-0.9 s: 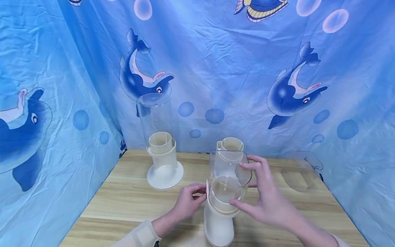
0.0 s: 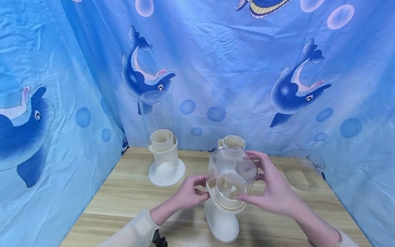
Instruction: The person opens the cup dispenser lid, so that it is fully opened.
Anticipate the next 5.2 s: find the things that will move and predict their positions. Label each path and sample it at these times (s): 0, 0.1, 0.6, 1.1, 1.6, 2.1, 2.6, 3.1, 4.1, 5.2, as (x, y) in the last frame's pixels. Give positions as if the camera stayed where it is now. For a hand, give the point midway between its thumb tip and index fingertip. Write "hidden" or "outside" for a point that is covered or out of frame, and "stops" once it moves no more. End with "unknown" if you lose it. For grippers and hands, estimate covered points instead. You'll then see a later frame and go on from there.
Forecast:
white cup dispenser stand with narrow foot: (225, 208) (225, 207) (225, 204) (226, 203) (227, 202) (228, 201) (229, 200) (226, 199) (224, 197) (226, 200)
left hand: (209, 190) (208, 192) (209, 191) (212, 192) (214, 194) (214, 193) (213, 191) (218, 198) (215, 193) (216, 194)
right hand: (240, 175) (240, 174) (241, 175) (242, 177) (241, 177) (241, 177) (243, 178) (236, 177) (219, 165) (220, 162)

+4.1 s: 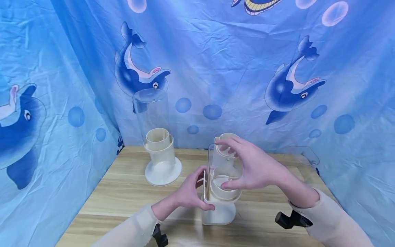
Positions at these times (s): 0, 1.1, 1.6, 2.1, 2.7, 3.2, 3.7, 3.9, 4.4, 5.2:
right hand: (215, 164) (216, 161) (219, 158) (226, 179) (226, 180) (227, 174) (228, 173) (228, 174) (229, 180) (239, 164)

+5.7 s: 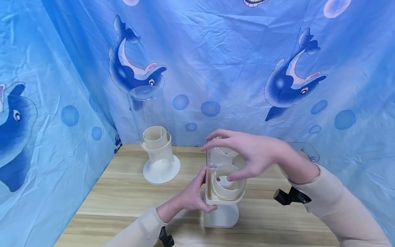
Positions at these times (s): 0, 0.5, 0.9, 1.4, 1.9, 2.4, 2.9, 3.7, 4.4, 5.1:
white cup dispenser stand with narrow foot: (223, 197) (224, 198) (224, 198) (223, 199) (220, 201) (211, 205) (202, 193) (197, 175) (196, 165) (195, 158)
short clear dispenser cover: (226, 167) (230, 165) (233, 160) (254, 140) (267, 135) (273, 141) (273, 148) (270, 158) stops
left hand: (214, 190) (214, 192) (215, 190) (210, 188) (205, 187) (197, 184) (192, 172) (188, 157) (185, 150) (183, 146)
right hand: (212, 166) (214, 167) (221, 150) (247, 125) (261, 120) (269, 123) (269, 131) (267, 142) (263, 147) (263, 147)

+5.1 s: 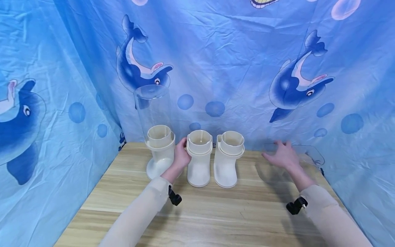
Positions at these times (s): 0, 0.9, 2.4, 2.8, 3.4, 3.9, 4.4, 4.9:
left hand: (187, 145) (187, 141) (177, 158) (157, 162) (144, 147) (149, 148) (149, 148) (148, 151)
right hand: (267, 148) (271, 146) (272, 148) (272, 147) (273, 123) (228, 97) (163, 100) (151, 104)

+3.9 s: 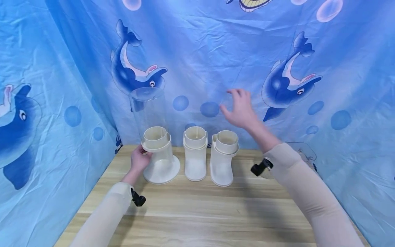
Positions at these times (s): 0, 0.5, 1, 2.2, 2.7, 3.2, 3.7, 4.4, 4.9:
white cup dispenser stand with round foot: (159, 155) (160, 154) (159, 158) (185, 191) (209, 197) (217, 197) stops
tall clear cylindrical dispenser cover: (151, 117) (151, 117) (152, 118) (184, 142) (217, 146) (227, 151) stops
left hand: (145, 149) (146, 150) (144, 152) (170, 180) (198, 184) (207, 184) stops
right hand: (221, 97) (158, 102) (146, 106) (182, 130) (220, 136) (232, 143) (232, 147) (237, 140) (232, 150)

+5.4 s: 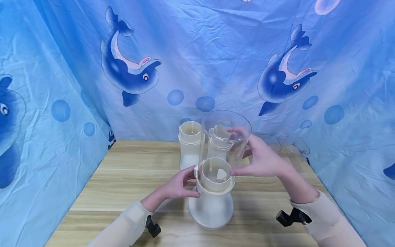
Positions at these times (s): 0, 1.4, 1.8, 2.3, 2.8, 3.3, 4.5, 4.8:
tall clear cylindrical dispenser cover: (222, 150) (219, 147) (220, 148) (219, 147) (219, 147) (220, 146) (222, 142) (228, 136)
left hand: (199, 183) (203, 187) (205, 187) stops
right hand: (227, 151) (218, 156) (225, 138) (213, 127) (214, 131) (216, 129) (220, 121) (229, 113)

